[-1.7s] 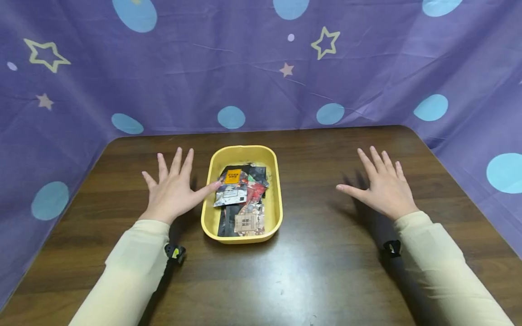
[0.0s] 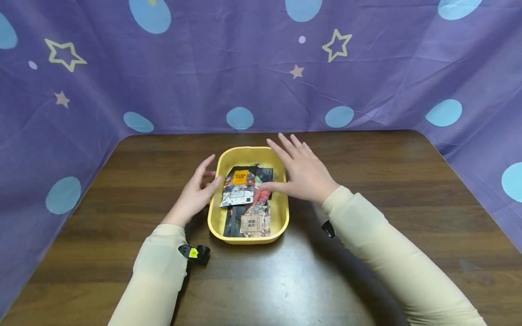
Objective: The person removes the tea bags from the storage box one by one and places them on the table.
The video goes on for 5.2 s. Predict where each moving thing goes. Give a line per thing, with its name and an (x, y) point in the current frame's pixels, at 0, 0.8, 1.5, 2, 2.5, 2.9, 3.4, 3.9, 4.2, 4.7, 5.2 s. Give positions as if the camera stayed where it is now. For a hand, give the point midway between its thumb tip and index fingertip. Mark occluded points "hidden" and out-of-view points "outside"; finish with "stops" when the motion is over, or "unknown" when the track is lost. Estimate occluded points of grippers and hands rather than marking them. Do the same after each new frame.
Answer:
black tea bag with orange label: (240, 178) (240, 178) (240, 178) (238, 182) (237, 181) (238, 177) (240, 174) (241, 170) (243, 165) (267, 154) (295, 150)
right hand: (258, 163) (234, 177) (233, 186) (235, 186) (234, 186) (236, 184) (238, 180) (239, 175) (242, 173) (266, 163) (296, 161)

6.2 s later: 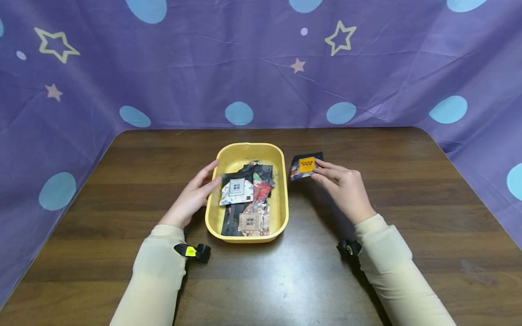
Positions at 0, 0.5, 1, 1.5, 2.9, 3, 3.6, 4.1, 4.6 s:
black tea bag with orange label: (306, 166) (304, 176) (303, 180) stops
right hand: (306, 173) (305, 183) (306, 191) (307, 199) (292, 180) (289, 178) (256, 174) (242, 178) (238, 178)

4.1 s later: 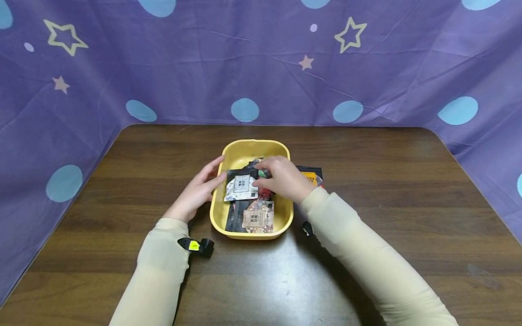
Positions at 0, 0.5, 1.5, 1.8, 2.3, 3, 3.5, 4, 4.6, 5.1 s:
black tea bag with white label: (241, 184) (241, 184) (242, 184) (242, 183) (242, 180) (249, 167) (262, 158) (287, 158) (304, 161) (323, 162)
right hand: (248, 175) (243, 175) (246, 177) (246, 178) (248, 174) (255, 161) (271, 147) (298, 149) (315, 154) (332, 156)

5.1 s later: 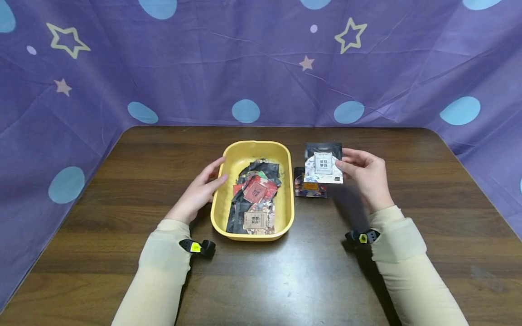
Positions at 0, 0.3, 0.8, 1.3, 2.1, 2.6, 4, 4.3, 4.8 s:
black tea bag with white label: (324, 163) (329, 168) (332, 174) (334, 180) stops
right hand: (332, 156) (337, 162) (340, 169) (339, 174) (336, 177) (337, 177) (318, 163) (304, 165) (274, 174)

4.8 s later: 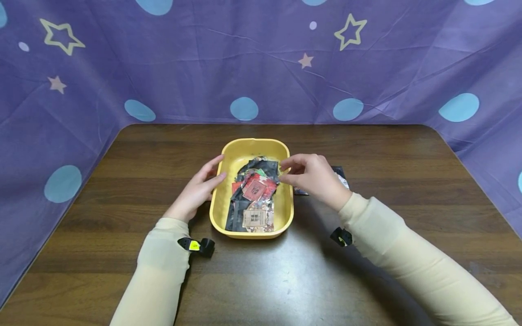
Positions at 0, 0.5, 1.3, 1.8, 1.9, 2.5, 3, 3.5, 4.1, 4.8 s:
black tea bag with beige label: (250, 216) (250, 216) (250, 216) (248, 217) (248, 217) (248, 218) (249, 223) (251, 217) (265, 190) (306, 169)
right hand: (273, 173) (256, 195) (248, 214) (249, 218) (247, 215) (247, 211) (252, 216) (249, 204) (270, 181) (315, 164)

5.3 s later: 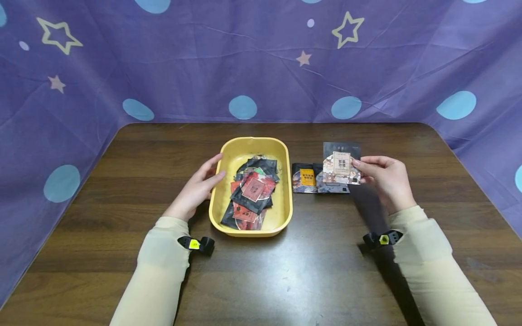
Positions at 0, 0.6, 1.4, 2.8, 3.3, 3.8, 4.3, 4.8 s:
black tea bag with beige label: (342, 163) (354, 170) (354, 173) (353, 179) stops
right hand: (349, 161) (362, 166) (360, 170) (360, 172) (360, 165) (330, 160) (288, 167) (257, 181)

